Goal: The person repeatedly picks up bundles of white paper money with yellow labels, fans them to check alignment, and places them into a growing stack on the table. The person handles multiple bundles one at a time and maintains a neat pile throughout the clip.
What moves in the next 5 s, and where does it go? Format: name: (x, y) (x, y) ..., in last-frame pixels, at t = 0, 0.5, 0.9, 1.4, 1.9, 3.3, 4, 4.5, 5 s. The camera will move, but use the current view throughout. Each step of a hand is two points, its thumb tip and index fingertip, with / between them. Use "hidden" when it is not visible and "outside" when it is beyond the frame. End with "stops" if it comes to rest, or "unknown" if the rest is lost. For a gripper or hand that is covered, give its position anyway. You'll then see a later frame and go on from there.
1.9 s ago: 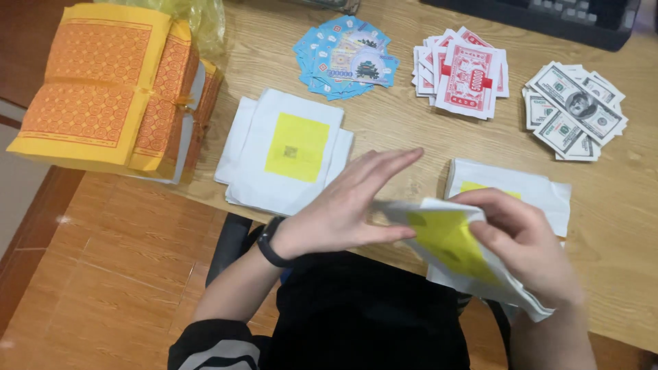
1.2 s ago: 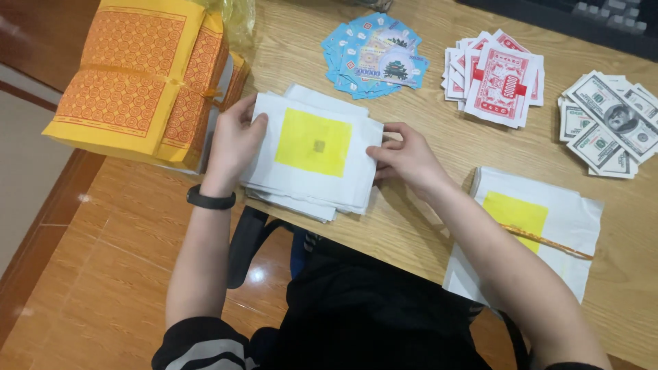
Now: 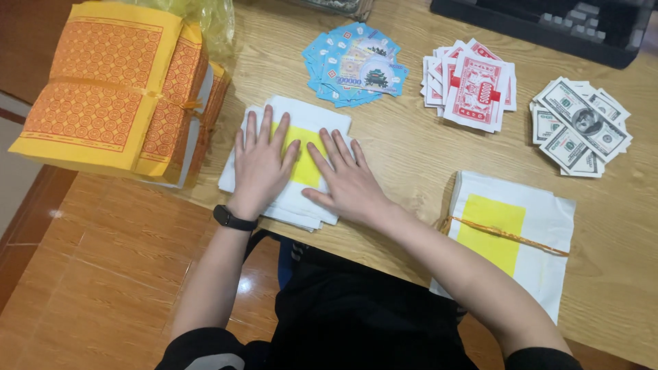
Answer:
white paper bundle with yellow square: hidden hidden hidden hidden hidden (515, 280) (523, 214) (520, 240) (512, 240)
white paper bundle with yellow square: hidden hidden hidden hidden hidden (516, 290) (531, 220) (527, 247) (524, 251)
left hand: (297, 144)/(288, 119) (314, 140)/(304, 107) (470, 276)/(477, 255) (475, 273)/(485, 247) (487, 304)/(511, 272) (497, 292)/(518, 276) (492, 241)/(536, 196) (513, 249)/(527, 204) (504, 245)/(519, 206)
right hand: (302, 192)/(309, 147) (433, 215)/(436, 176) (555, 286)/(554, 267) (533, 269)/(544, 248) (535, 293)/(553, 265) (532, 297)/(541, 279) (486, 254)/(503, 219) (522, 233)/(525, 221) (522, 233)/(522, 221)

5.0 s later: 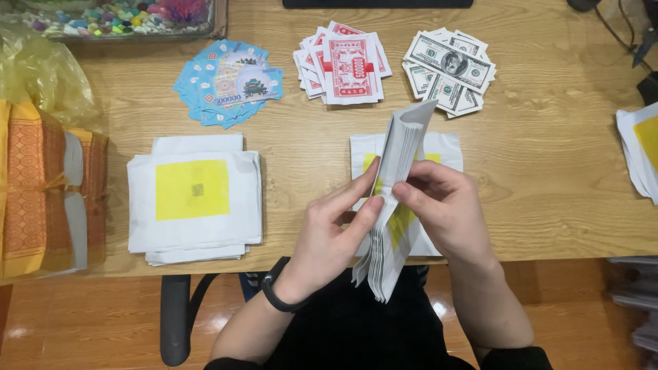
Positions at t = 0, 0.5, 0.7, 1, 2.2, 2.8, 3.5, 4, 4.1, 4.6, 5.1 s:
white paper bundle with yellow square: (385, 195) (382, 193) (381, 193) (381, 193) (380, 194) (377, 194) (201, 193) (199, 195) (198, 195) (177, 195) hidden
white paper bundle with yellow square: (397, 201) (396, 201) (397, 201) (396, 204) (398, 204) (394, 202) (393, 191) (382, 182) (382, 183) (283, 255) (183, 193)
left hand: (376, 203)/(376, 163) (368, 196)/(376, 162) (367, 196)/(378, 162) (383, 209)/(375, 162) (373, 202)/(376, 162) (376, 205)/(374, 161) (140, 178)/(149, 171) (137, 171)/(139, 153) (133, 171)/(133, 155) (246, 224)/(260, 213) (126, 177)/(123, 165)
right hand: (392, 186)/(391, 174) (393, 184)/(390, 172) (395, 183)/(391, 171) (393, 184)/(389, 170) (393, 182)/(389, 171) (391, 183)/(390, 173) (448, 172)/(428, 143) (428, 156)/(413, 137) (428, 156)/(412, 138) (298, 203)/(287, 209) (243, 166)/(246, 142)

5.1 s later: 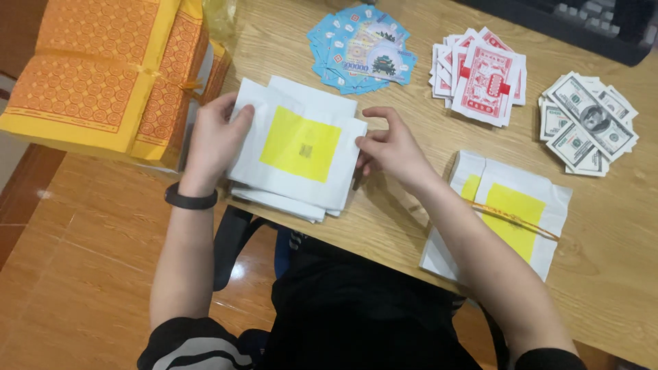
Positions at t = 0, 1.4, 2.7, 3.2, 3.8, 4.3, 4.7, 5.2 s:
white paper bundle with yellow square: (511, 219) (511, 219) (511, 219) (511, 219) (516, 233) (497, 251) (471, 269) (491, 222)
white paper bundle with yellow square: hidden hidden hidden hidden (518, 238) (498, 254) (476, 273) (500, 227)
left hand: (251, 110)/(250, 97) (314, 147)/(307, 112) (431, 264)/(442, 230) (460, 284)/(466, 247) (480, 251)/(491, 256) (468, 258)/(469, 249) (436, 277)/(462, 244) (454, 211)/(466, 159)
right hand: (357, 143)/(364, 120) (343, 208)/(352, 154) (512, 274)/(526, 254) (516, 278)/(533, 256) (514, 282)/(530, 255) (499, 315)/(502, 301) (529, 302)/(514, 300) (537, 255)/(542, 226)

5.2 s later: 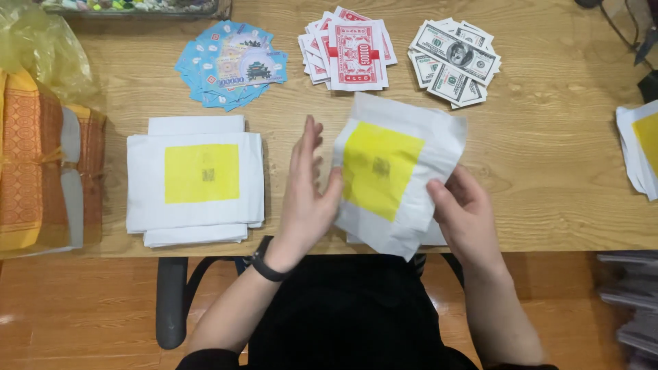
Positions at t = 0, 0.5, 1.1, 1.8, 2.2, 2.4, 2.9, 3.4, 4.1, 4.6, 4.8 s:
white paper bundle with yellow square: (391, 173) (389, 150) (380, 152) (380, 152) (379, 151) (377, 151) (370, 156) (271, 184) (188, 174) (165, 171) (165, 171)
white paper bundle with yellow square: (395, 175) (398, 150) (389, 152) (390, 151) (390, 151) (390, 150) (385, 152) (369, 162) (382, 163) (314, 236) (266, 232)
left hand: (335, 177)/(326, 125) (385, 188)/(377, 134) (376, 190)/(372, 138) (378, 190)/(371, 137) (371, 185)/(368, 138) (374, 189)/(367, 136) (369, 186)/(355, 132) (240, 185)/(241, 148) (136, 175)/(150, 143) (247, 216)/(234, 148) (221, 191)/(226, 187)
right hand: (430, 187)/(429, 160) (392, 161)/(396, 125) (391, 164)/(392, 122) (392, 165)/(393, 121) (391, 165)/(392, 122) (390, 165)/(393, 121) (381, 160)/(390, 125) (413, 150)/(405, 157) (423, 129)/(412, 123) (323, 192)/(316, 199) (287, 200)/(265, 192)

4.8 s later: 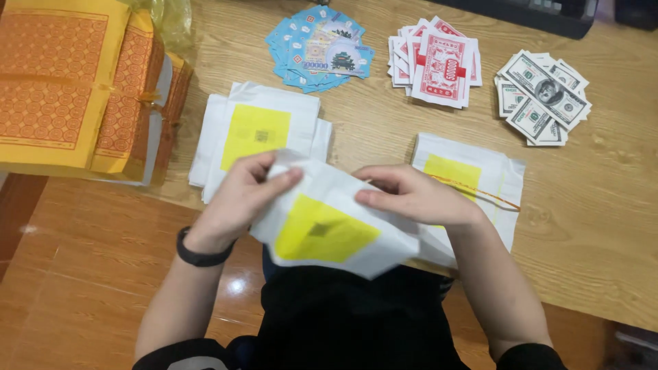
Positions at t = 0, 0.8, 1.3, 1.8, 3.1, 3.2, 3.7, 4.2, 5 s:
white paper bundle with yellow square: (331, 221) (257, 154) (259, 156) (265, 157) stops
white paper bundle with yellow square: (463, 187) (463, 187) (463, 187) (463, 187) (460, 199) (460, 199) (492, 196) (444, 181) (457, 198)
white paper bundle with yellow square: hidden hidden hidden hidden (471, 203) (472, 203) (505, 199) (464, 182) (483, 202)
left hand: (300, 170)/(303, 168) (207, 109)/(197, 91) (251, 127)/(239, 99) (250, 125)/(230, 90) (468, 238)/(466, 231) (469, 235)/(471, 228) (422, 218)/(457, 170) (457, 193)/(480, 140) (476, 217)/(491, 150)
right hand: (360, 196)/(339, 183) (323, 130)/(324, 105) (273, 173)/(276, 132) (323, 204)/(314, 168) (518, 253)/(513, 232) (506, 247)/(520, 215) (530, 217)/(544, 202) (472, 202)/(483, 170) (486, 200)/(484, 181)

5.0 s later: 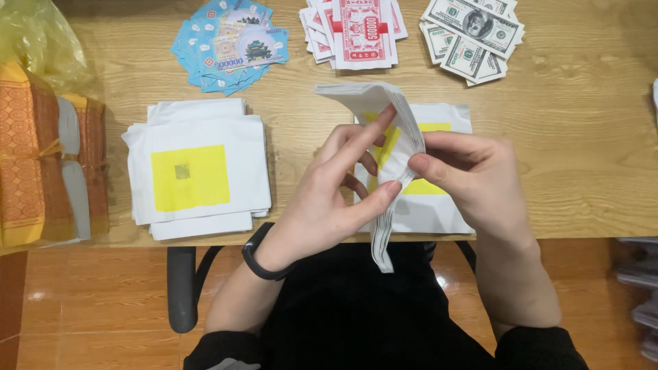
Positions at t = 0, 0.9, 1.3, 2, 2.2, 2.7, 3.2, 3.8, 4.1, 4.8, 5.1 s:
white paper bundle with yellow square: (393, 164) (388, 168) (388, 169) (386, 168) (386, 168) (382, 168) (376, 169) (324, 177) (183, 164) (193, 170) (171, 175)
white paper bundle with yellow square: (404, 166) (400, 169) (400, 170) (398, 169) (398, 169) (395, 170) (390, 171) (349, 179) (445, 125) (411, 151) (315, 233)
left hand: (395, 186)/(391, 112) (383, 177)/(385, 119) (384, 184)/(383, 115) (378, 185)/(380, 116) (376, 183)/(380, 115) (373, 183)/(375, 114) (368, 182)/(373, 114) (315, 183)/(322, 141) (131, 155)/(127, 107) (140, 151)/(116, 126) (261, 196)/(265, 159)
right hand: (411, 163)/(407, 142) (407, 160)/(405, 135) (407, 158)/(405, 136) (407, 160)/(403, 134) (408, 159)/(403, 136) (404, 160)/(400, 135) (399, 162)/(396, 136) (376, 162)/(371, 162) (501, 99)/(493, 98) (450, 121)/(446, 117) (321, 182)/(313, 190)

